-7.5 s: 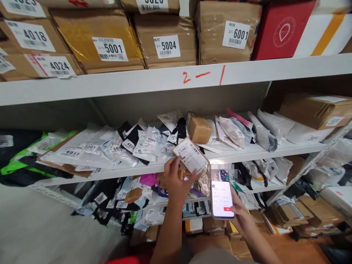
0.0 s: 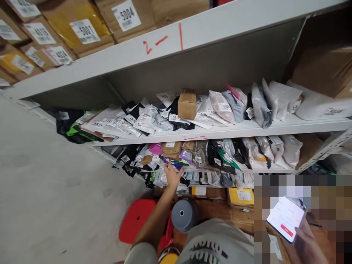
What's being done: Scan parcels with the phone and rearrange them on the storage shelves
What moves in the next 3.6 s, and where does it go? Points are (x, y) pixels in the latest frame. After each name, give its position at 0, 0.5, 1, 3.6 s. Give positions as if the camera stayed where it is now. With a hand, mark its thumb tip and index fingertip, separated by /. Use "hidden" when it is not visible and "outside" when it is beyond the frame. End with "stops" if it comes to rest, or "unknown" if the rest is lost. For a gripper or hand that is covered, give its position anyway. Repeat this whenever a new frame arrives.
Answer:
smartphone: (287, 216) (234, 231) (182, 245) (201, 252)
left hand: (182, 166)/(172, 159) (178, 149)/(161, 147) (181, 150)/(174, 144) unknown

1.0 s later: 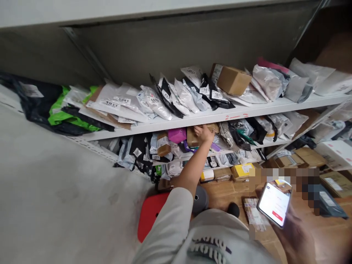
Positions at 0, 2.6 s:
smartphone: (274, 202) (288, 203)
right hand: (283, 208)/(279, 193) (297, 211)/(290, 192)

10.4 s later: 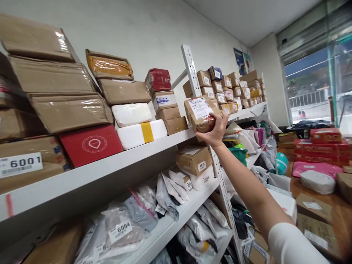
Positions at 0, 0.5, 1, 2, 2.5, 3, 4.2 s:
taped brown cardboard box: (201, 114) (197, 117) (195, 114) (196, 115) (187, 115) (186, 116) (180, 125)
right hand: (198, 129)/(211, 114) (199, 119)/(209, 104) (200, 110)/(209, 98) (205, 106)/(209, 97) (188, 110)/(195, 100) (182, 113)/(189, 105) (176, 205)/(175, 194)

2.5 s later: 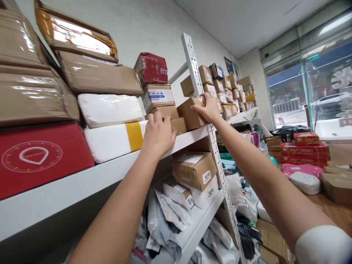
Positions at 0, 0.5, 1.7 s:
taped brown cardboard box: (194, 112) (190, 115) (185, 125)
left hand: (175, 131)/(170, 121) (175, 131)/(170, 120) outside
right hand: (191, 107)/(199, 97) (183, 112)/(191, 103) (183, 246)/(182, 229)

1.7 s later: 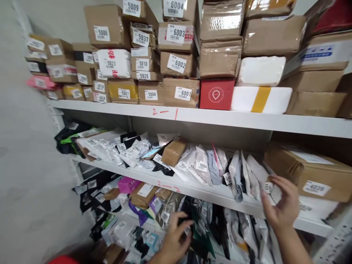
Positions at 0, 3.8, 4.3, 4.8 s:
smartphone: hidden (143, 158) (146, 165) (155, 184)
white mailer bag labeled 5013: (166, 139) (148, 136) (144, 138) (144, 133)
left hand: (185, 229)/(191, 221) (146, 146)/(147, 149) (143, 142)/(139, 142) (147, 141)/(151, 134)
right hand: (250, 189)/(257, 179) (132, 168)/(145, 154) (136, 177)/(150, 160) (138, 192)/(160, 176)

